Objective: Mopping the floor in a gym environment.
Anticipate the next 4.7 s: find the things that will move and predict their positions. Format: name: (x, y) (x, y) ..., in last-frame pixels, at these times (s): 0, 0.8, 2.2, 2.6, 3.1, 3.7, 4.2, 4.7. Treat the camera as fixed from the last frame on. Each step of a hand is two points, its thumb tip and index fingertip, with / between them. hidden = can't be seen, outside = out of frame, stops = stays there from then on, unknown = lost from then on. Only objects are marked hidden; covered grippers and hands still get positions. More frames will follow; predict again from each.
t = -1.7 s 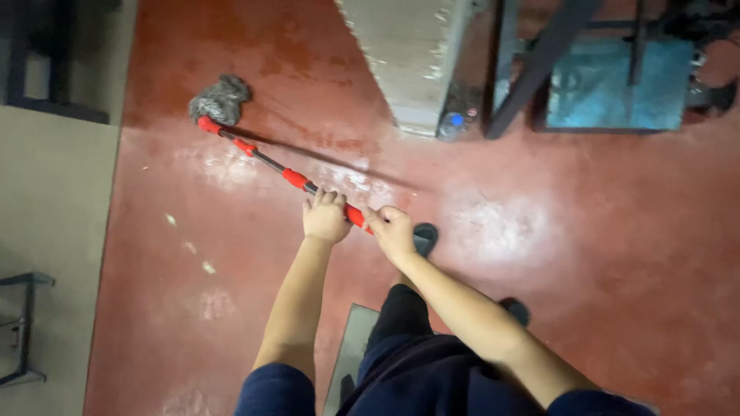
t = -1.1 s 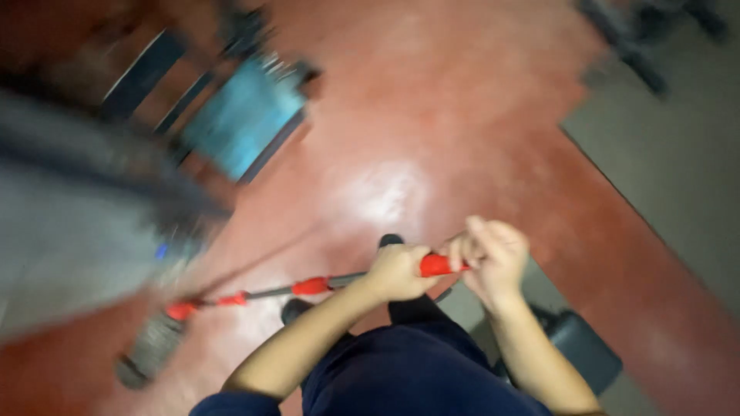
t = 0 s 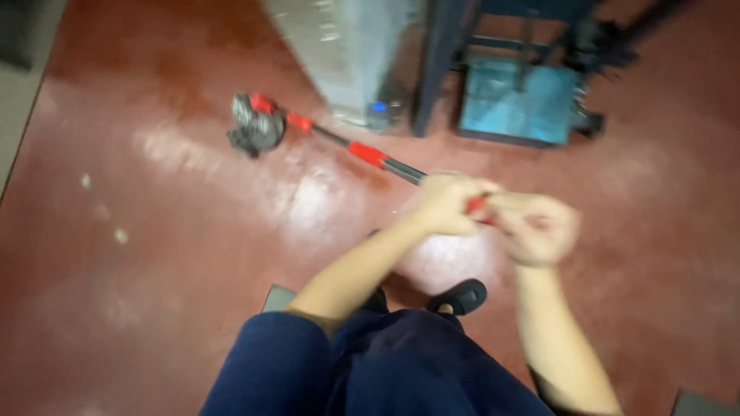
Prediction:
string mop with red and metal handle: (363, 153) (330, 206) (230, 210) (187, 215) (375, 295) (533, 412) (299, 258) (159, 237)
left hand: (479, 218)/(492, 192) (412, 283)/(415, 270) (345, 222)/(325, 223) (284, 247)/(277, 241) (473, 369)/(476, 355) outside (409, 288)/(407, 282) (249, 276)/(244, 260)
right hand: (506, 211)/(509, 217) (436, 302)/(461, 321) (321, 231)/(342, 244) (262, 263)/(284, 265) (505, 382)/(511, 405) outside (423, 291)/(437, 307) (228, 291)/(245, 295)

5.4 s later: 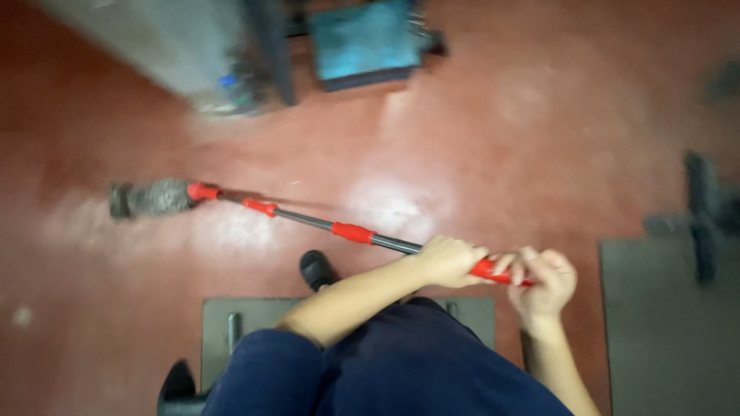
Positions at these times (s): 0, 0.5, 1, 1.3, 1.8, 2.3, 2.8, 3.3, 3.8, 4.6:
string mop with red and metal handle: (345, 230) (429, 233) (214, 152) (32, 163) (39, 185) (229, 166) (302, 142) (64, 110) outside outside
left hand: (484, 280)/(477, 261) (583, 292)/(578, 270) (350, 156)/(339, 149) (166, 168)/(152, 159) (172, 213)/(161, 195) (387, 177)/(367, 176) (459, 154)/(444, 148) (212, 151)/(193, 153) (13, 149)/outside outside
right hand: (529, 254)/(534, 278) (704, 294)/(650, 299) (360, 134)/(364, 147) (131, 170)/(148, 174) (144, 225)/(142, 223) (390, 193)/(409, 200) (518, 161)/(512, 172) (143, 190)/(158, 183) outside outside

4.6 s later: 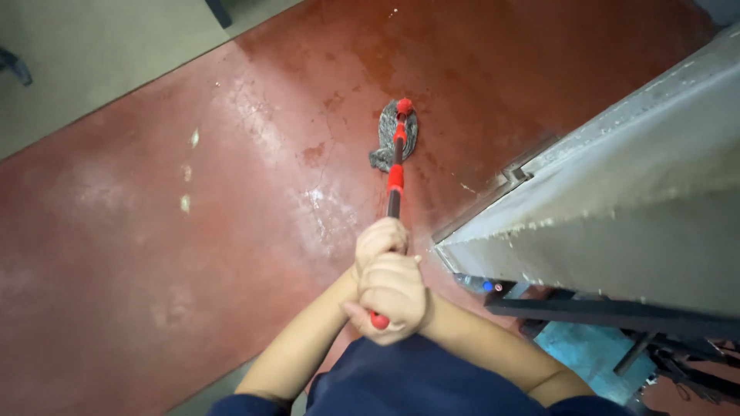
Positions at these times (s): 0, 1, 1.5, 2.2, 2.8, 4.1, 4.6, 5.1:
string mop with red and metal handle: (395, 177) (326, 27) outside outside outside outside outside outside
left hand: (417, 257)/(396, 256) (334, 132)/(336, 123) (241, 89)/(257, 79) outside outside outside outside outside
right hand: (347, 310)/(366, 309) (257, 111)/(267, 109) (155, 31)/(158, 33) outside outside outside outside outside

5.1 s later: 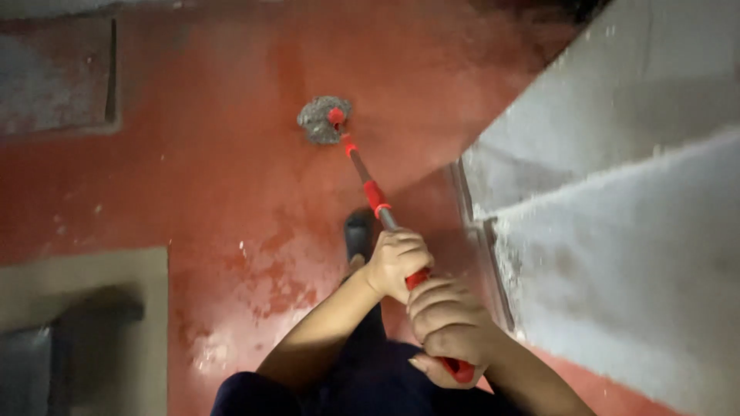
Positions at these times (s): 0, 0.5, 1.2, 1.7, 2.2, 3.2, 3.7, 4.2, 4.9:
string mop with red and metal handle: (375, 196) outside (337, 28) (431, 244) (458, 296) outside (394, 92) (464, 404) (460, 257)
left hand: (432, 289)/(425, 267) (364, 62)/(358, 53) (378, 111)/(372, 99) (490, 342)/(477, 331) (520, 391)/(500, 378) (383, 52)/(392, 41) (401, 152)/(405, 146) outside (467, 366)/(481, 330)
right hand: (410, 358)/(435, 350) (339, 54)/(341, 51) (360, 122)/(365, 110) outside outside (392, 43)/(393, 31) (408, 172)/(418, 167) outside outside

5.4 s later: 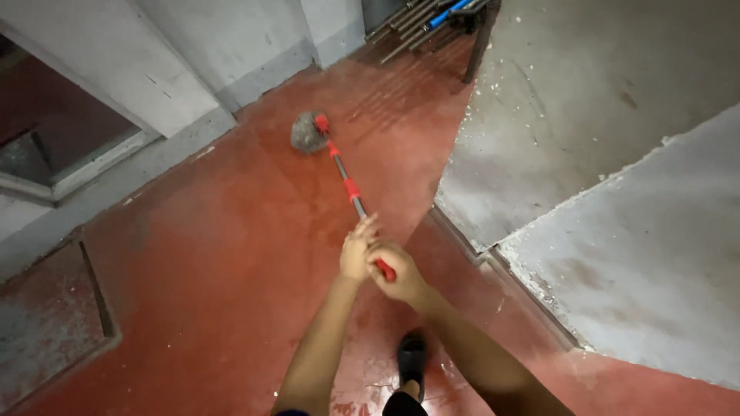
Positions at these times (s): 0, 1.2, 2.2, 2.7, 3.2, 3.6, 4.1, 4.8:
string mop with red and metal handle: (351, 190) outside outside outside outside outside outside outside
left hand: (379, 242)/(380, 227) outside outside outside outside outside outside outside
right hand: (367, 268)/(371, 264) outside outside outside unknown

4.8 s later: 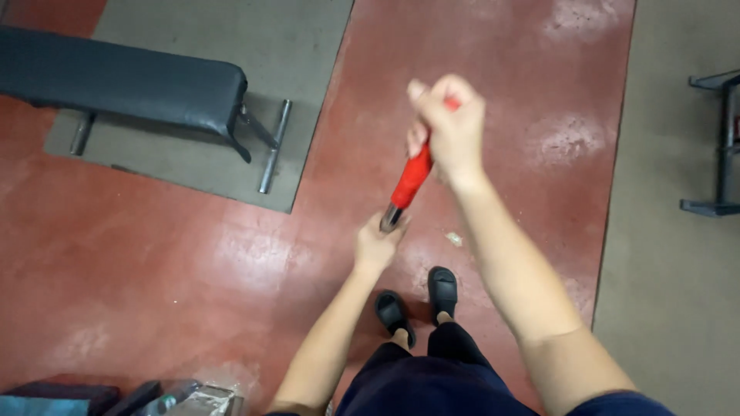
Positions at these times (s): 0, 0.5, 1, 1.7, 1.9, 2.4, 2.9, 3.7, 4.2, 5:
string mop with red and metal handle: (392, 217) (343, 316) (459, 136) (368, 227) (359, 157) outside (352, 143) outside (392, 4) outside
left hand: (408, 218)/(395, 223) (351, 320)/(341, 325) (467, 146)/(458, 161) (373, 245)/(365, 252) (366, 179)/(362, 187) outside/(411, 12) (364, 156)/(359, 161) outside/(407, 0) (396, 38)/(389, 39) outside
right hand: (416, 88)/(438, 113) (349, 265)/(360, 270) outside (362, 173)/(372, 174) (345, 84)/(355, 85) outside (348, 93)/(360, 99) outside outside outside

